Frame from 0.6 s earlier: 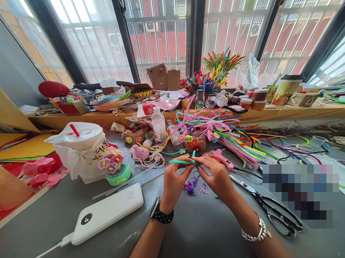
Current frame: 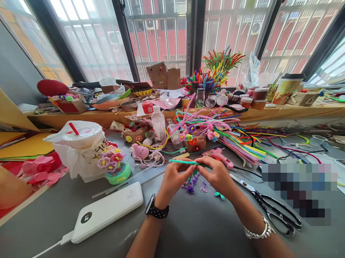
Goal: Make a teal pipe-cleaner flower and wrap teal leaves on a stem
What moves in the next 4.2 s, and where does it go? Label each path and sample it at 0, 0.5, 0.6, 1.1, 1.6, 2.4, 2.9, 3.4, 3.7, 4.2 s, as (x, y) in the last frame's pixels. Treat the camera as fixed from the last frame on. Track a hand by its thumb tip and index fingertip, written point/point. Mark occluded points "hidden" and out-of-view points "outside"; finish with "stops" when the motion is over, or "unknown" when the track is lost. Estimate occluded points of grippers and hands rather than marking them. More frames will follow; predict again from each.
left hand: (196, 168)/(197, 164) (198, 171)/(197, 166) (198, 171)/(197, 166) (198, 172)/(195, 167) (196, 170)/(195, 166) (196, 171)/(195, 168) (194, 170)/(193, 176) (191, 164)/(194, 164) (196, 173)/(197, 168) (189, 162)/(188, 159)
right hand: (198, 167)/(192, 164) (198, 168)/(193, 165) (197, 167)/(193, 166) (199, 164)/(197, 169) (198, 164)/(196, 166) (198, 167)/(198, 171) (200, 163)/(198, 169) (198, 167)/(198, 172) (196, 168)/(193, 172) (194, 174)/(188, 165)

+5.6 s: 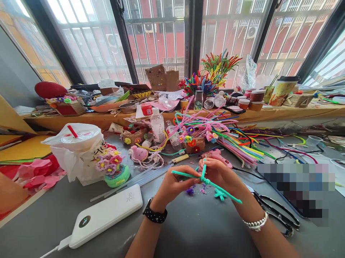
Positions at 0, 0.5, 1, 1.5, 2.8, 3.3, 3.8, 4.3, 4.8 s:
teal pipe-cleaner bundle with long ends: (204, 180) (191, 160) (183, 157) (182, 155) (194, 165) (193, 164) (187, 160) (188, 161) (190, 167)
left hand: (200, 181)/(202, 179) (186, 162)/(186, 160) (179, 160)/(178, 157) (177, 158)/(176, 158) (190, 168)/(193, 166) (187, 165)/(188, 163) (182, 162)/(183, 161) (184, 162)/(185, 160) (189, 166)/(190, 167)
right hand: (204, 163)/(205, 167) (195, 167)/(191, 169) (185, 173)/(185, 179) (183, 175)/(183, 178) (201, 158)/(198, 159) (194, 163)/(192, 167) unknown

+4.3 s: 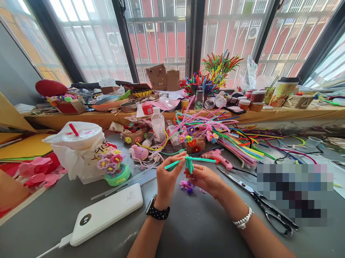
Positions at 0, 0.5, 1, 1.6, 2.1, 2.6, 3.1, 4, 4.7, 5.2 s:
teal pipe-cleaner bundle with long ends: (189, 161) (191, 166) (194, 162) (194, 162) (195, 164) (196, 165) (196, 164) (197, 172) (199, 178) (201, 182)
left hand: (185, 161)/(186, 160) (190, 165)/(191, 167) (197, 170)/(198, 166) (197, 171)/(195, 175) (198, 173)/(195, 180) (200, 172)/(201, 178) (198, 169)/(204, 168) (198, 172)/(197, 175) (199, 180)/(196, 181) (204, 189)/(200, 190)
right hand: (190, 169)/(188, 170) (191, 168)/(191, 165) (196, 163)/(195, 165) (196, 164)/(196, 168) (197, 165)/(196, 167) (198, 161)/(199, 171) (199, 162)/(197, 168) (201, 170)/(195, 169) (202, 179)/(199, 179) (200, 184)/(201, 186)

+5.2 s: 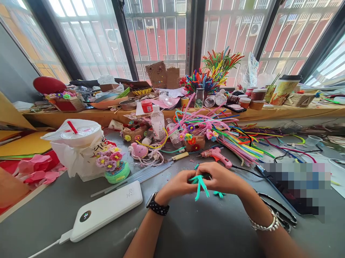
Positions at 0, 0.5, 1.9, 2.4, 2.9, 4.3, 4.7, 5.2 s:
teal pipe-cleaner bundle with long ends: (200, 179) (201, 175) (194, 167) (196, 164) (197, 162) (188, 161) (194, 166) (191, 166)
left hand: (203, 186)/(199, 188) (199, 179)/(196, 185) (202, 173)/(199, 185) (195, 171)/(193, 185) (194, 164)/(193, 171) (189, 160)/(190, 160) (195, 169)/(193, 171) (195, 170)/(192, 170)
right hand: (199, 182)/(200, 183) (198, 179)/(198, 180) (197, 167)/(195, 168) (196, 162)/(198, 170) (194, 162)/(199, 167) (196, 163)/(196, 165) (199, 160)/(200, 165) (191, 161)/(189, 167)

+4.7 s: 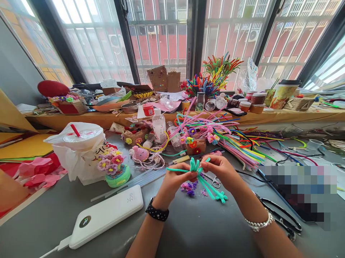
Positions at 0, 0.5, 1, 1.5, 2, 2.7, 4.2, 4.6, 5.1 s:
teal pipe-cleaner bundle with long ends: (196, 170) (194, 170) (194, 169) (188, 163) (191, 165) (188, 164) (192, 170) (188, 163) (191, 167)
left hand: (198, 173)/(195, 176) (197, 174)/(194, 175) (197, 173)/(198, 171) (191, 164)/(193, 167) (193, 168)/(195, 172) (191, 165)/(192, 166) (196, 174)/(196, 176) (191, 165)/(190, 172) (195, 168)/(195, 169)
right hand: (201, 164)/(203, 169) (193, 165)/(191, 172) (193, 162)/(190, 169) (201, 171)/(198, 167) (205, 162)/(204, 166) (203, 167)/(203, 161) (193, 163)/(197, 165) (207, 148)/(198, 153) (205, 155)/(200, 162)

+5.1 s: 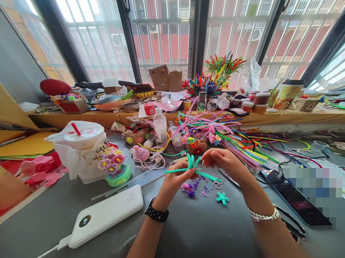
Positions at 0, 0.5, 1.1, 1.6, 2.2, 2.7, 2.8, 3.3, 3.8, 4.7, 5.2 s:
teal pipe-cleaner bundle with long ends: (192, 168) (193, 164) (192, 164) (189, 163) (191, 166) (180, 157) stops
left hand: (196, 169)/(197, 170) (195, 168)/(196, 163) (193, 170)/(185, 162) (191, 165)/(183, 160) (192, 169)/(191, 166) (179, 159)/(177, 160) (179, 159)/(176, 160) (179, 159)/(175, 160) (184, 160)/(182, 160) (182, 160)/(178, 161) (183, 161)/(178, 163)
right hand: (206, 156)/(201, 163) (199, 161)/(203, 165) (197, 159)/(198, 164) (199, 168)/(196, 168) (198, 158)/(197, 158) (190, 162)/(186, 163) (189, 164)/(184, 164) (184, 170)/(181, 174) (189, 164)/(188, 161) (186, 167)/(184, 169) (187, 170)/(187, 176)

